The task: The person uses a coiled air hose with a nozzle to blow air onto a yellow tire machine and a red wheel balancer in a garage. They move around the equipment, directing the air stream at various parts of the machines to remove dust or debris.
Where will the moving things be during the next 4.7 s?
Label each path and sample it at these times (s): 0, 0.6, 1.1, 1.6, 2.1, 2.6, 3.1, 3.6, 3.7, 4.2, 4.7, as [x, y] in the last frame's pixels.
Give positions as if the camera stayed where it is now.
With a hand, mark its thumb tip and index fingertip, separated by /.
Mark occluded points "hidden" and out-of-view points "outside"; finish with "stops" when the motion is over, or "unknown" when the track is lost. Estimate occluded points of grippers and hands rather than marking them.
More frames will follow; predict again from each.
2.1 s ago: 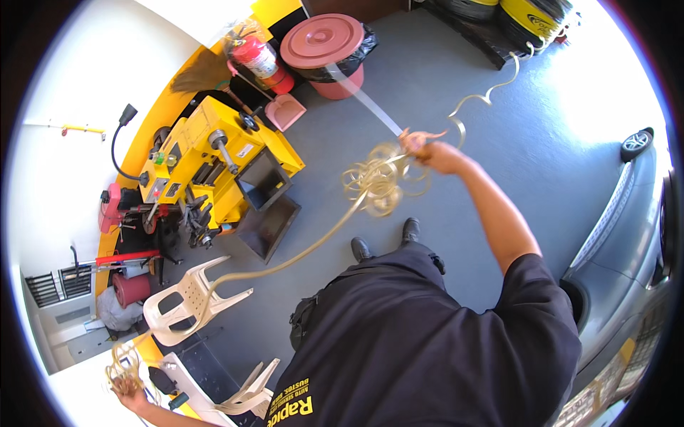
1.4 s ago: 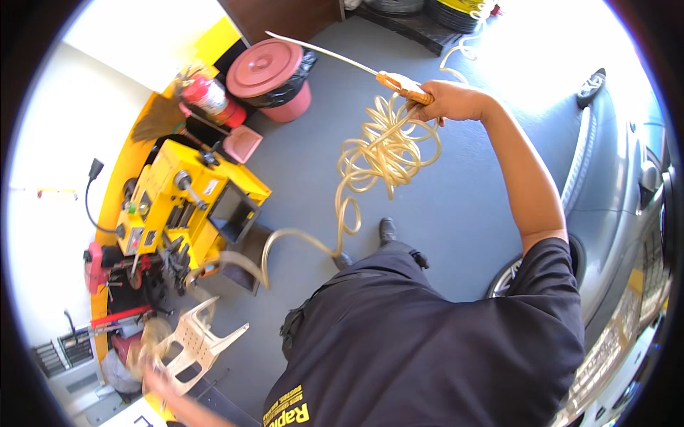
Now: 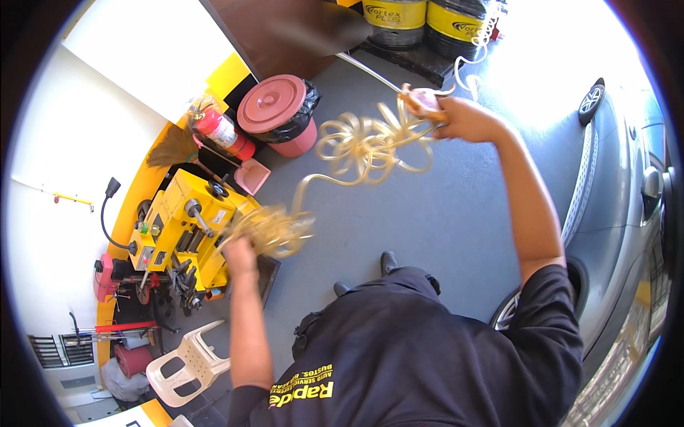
orange air blow gun with long nozzle: [419, 104] [581, 114] [437, 41] [425, 9] outside [493, 39] [357, 130] [248, 259] [242, 266] [223, 234] [257, 212]
pale yellow coiled air hose: [361, 147] [522, 194] [355, 132] [434, 108] [395, 57] [431, 131] [333, 220] [283, 226] [261, 238] [234, 223] [263, 205]
left hand: [246, 237]/[252, 235] [152, 357]/[155, 354] [187, 329]/[188, 327] [242, 251]/[240, 245] [366, 117]/[349, 98] [281, 208]/[284, 201] [211, 286]/[210, 277] [231, 295]/[229, 289] [214, 294]/[213, 290] [177, 315]/[187, 303] [234, 340]/[235, 344]
right hand: [439, 135]/[436, 118] [548, 111]/[560, 105] [429, 61]/[441, 67] [416, 32]/[431, 32] outside [490, 55]/[496, 54] [360, 154]/[360, 156] [253, 275]/[251, 269] [247, 282]/[245, 276] [224, 254]/[223, 253] [260, 233]/[260, 231]

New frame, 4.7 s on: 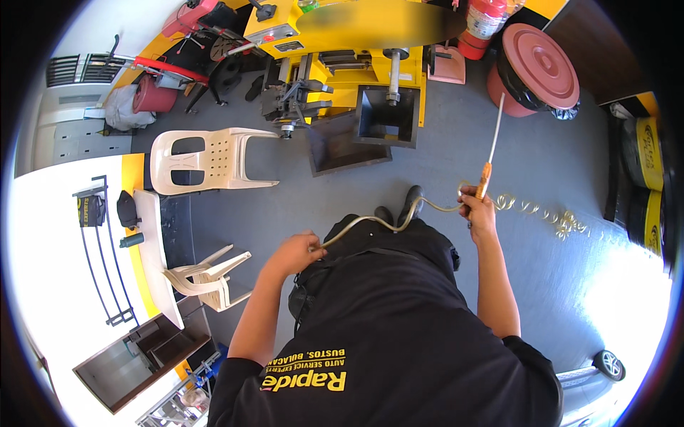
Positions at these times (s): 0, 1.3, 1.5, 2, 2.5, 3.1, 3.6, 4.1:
orange air blow gun with long nozzle: [484, 179] [321, 230] [359, 225] [418, 284] [415, 323] [376, 296] [499, 289] [516, 315]
pale yellow coiled air hose: [507, 203] [345, 257] [367, 266] [450, 339] [459, 348] [428, 366] [523, 324] [575, 326]
left hand: [323, 251]/[318, 252] [269, 212]/[298, 207] [281, 211]/[316, 206] [340, 278]/[364, 276] [337, 295]/[364, 289] [310, 277]/[336, 291] [365, 266]/[379, 256] [340, 210]/[343, 207]
right hand: [463, 197]/[463, 191] [305, 250]/[308, 247] [344, 239]/[356, 233] [423, 284]/[391, 241] [442, 334]/[383, 293] [359, 310]/[324, 264] [487, 277]/[472, 274] [505, 306]/[504, 301]

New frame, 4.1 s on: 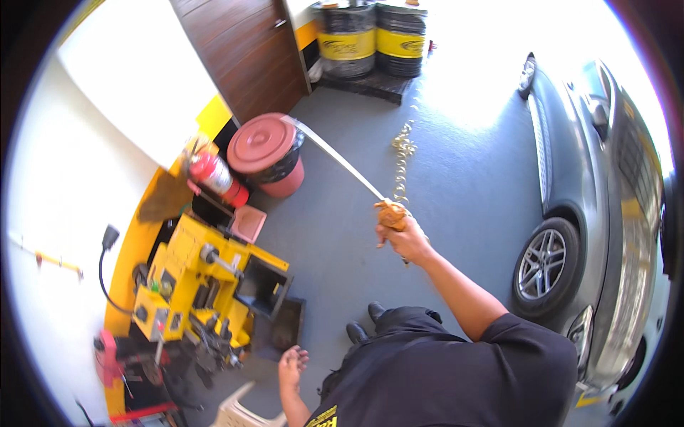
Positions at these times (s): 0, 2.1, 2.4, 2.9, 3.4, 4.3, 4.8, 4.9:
orange air blow gun with long nozzle: [391, 213] hidden [519, 66] [483, 16] [498, 7] [540, 25] outside outside
pale yellow coiled air hose: [403, 149] [526, 66] [502, 48] [500, 18] [491, 24] [463, 9] [467, 20] [466, 4]
left hand: [295, 347]/[299, 345] [526, 67]/[527, 70] [533, 33]/[532, 33] [526, 23]/[528, 24] [478, 37]/[478, 34] [402, 13]/[398, 14] [458, 18]/[460, 18] [458, 14]/[461, 16]
right hand: [378, 226]/[377, 226] [561, 38]/[566, 45] [517, 65]/[518, 69] [482, 17]/[480, 17] [498, 10]/[497, 9] [537, 27]/[538, 27] unknown

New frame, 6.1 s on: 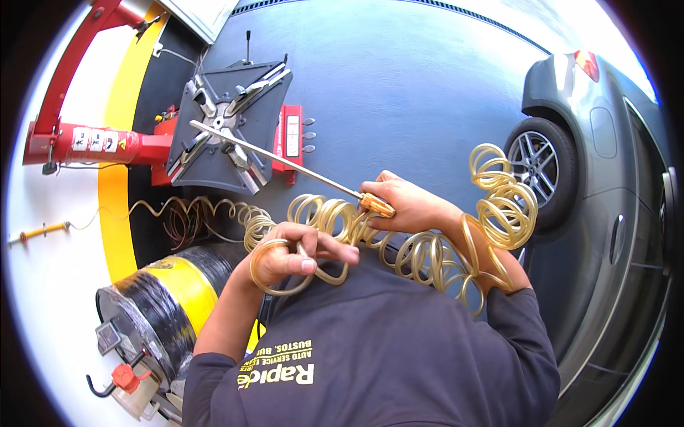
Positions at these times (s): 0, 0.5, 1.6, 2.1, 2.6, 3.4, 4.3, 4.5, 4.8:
orange air blow gun with long nozzle: [374, 204] [442, 105] [446, 223] [456, 305] [514, 273] hidden [392, 266] stops
pale yellow coiled air hose: [337, 221] [352, 182] [326, 205] [283, 218] [317, 226] [244, 217] [262, 205] stops
left hand: [314, 262]/[301, 262] [307, 252]/[296, 237] [226, 252]/[225, 252] [229, 253]/[227, 255] [238, 234]/[239, 229] [32, 228]/[28, 237] [28, 233]/[29, 236] stops
right hand: [371, 229]/[366, 204] [428, 119]/[431, 116] [434, 218]/[434, 225] [452, 296]/[451, 299] [504, 259]/[512, 254] [398, 202]/[408, 196] [380, 264]/[391, 260] [376, 264]/[388, 260] [373, 265]/[386, 261]

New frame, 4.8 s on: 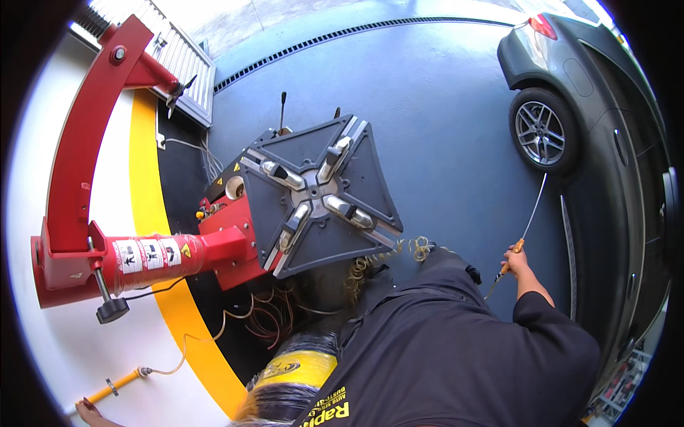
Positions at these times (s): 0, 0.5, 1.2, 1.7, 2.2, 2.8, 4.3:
orange air blow gun with long nozzle: [515, 250] [518, 239] [493, 168] [494, 229] [550, 341] [585, 421] outside
pale yellow coiled air hose: [379, 258] [375, 257] [423, 231] [447, 266] [540, 341] [571, 392] outside
small red air valve handle: [88, 404] [85, 406] [95, 416] hidden hidden hidden hidden
left hand: [80, 399]/[85, 399] [75, 399]/[86, 405] [309, 345]/[311, 343] [480, 338]/[473, 337] [566, 347]/[559, 348] [550, 379]/[545, 378] outside
right hand: [506, 255]/[511, 248] [506, 244]/[510, 236] [487, 177]/[489, 168] [500, 235]/[491, 232] [557, 334]/[551, 339] [590, 415]/[588, 414] outside

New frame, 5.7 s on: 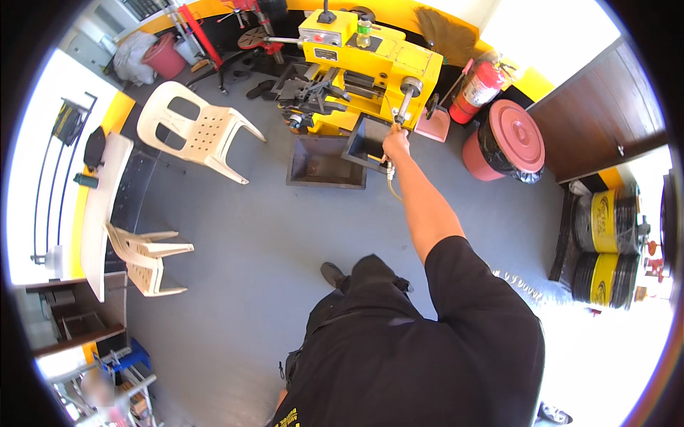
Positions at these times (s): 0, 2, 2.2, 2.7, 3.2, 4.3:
orange air blow gun with long nozzle: [395, 129] [339, 84] [317, 72] [305, 72] [303, 67] [273, 75]
pale yellow coiled air hose: [517, 282] [434, 220] [421, 212] [409, 188] [386, 170] [305, 143]
left hand: [288, 377]/[289, 376] [179, 253]/[183, 256] [181, 252]/[187, 256] [181, 243]/[187, 247] [178, 242]/[184, 244] [157, 200]/[162, 204]
right hand: [389, 134]/[402, 136] [335, 90]/[349, 88] [315, 76]/[329, 73] [301, 77]/[312, 75] [300, 72]/[311, 71] [266, 81]/[276, 78]

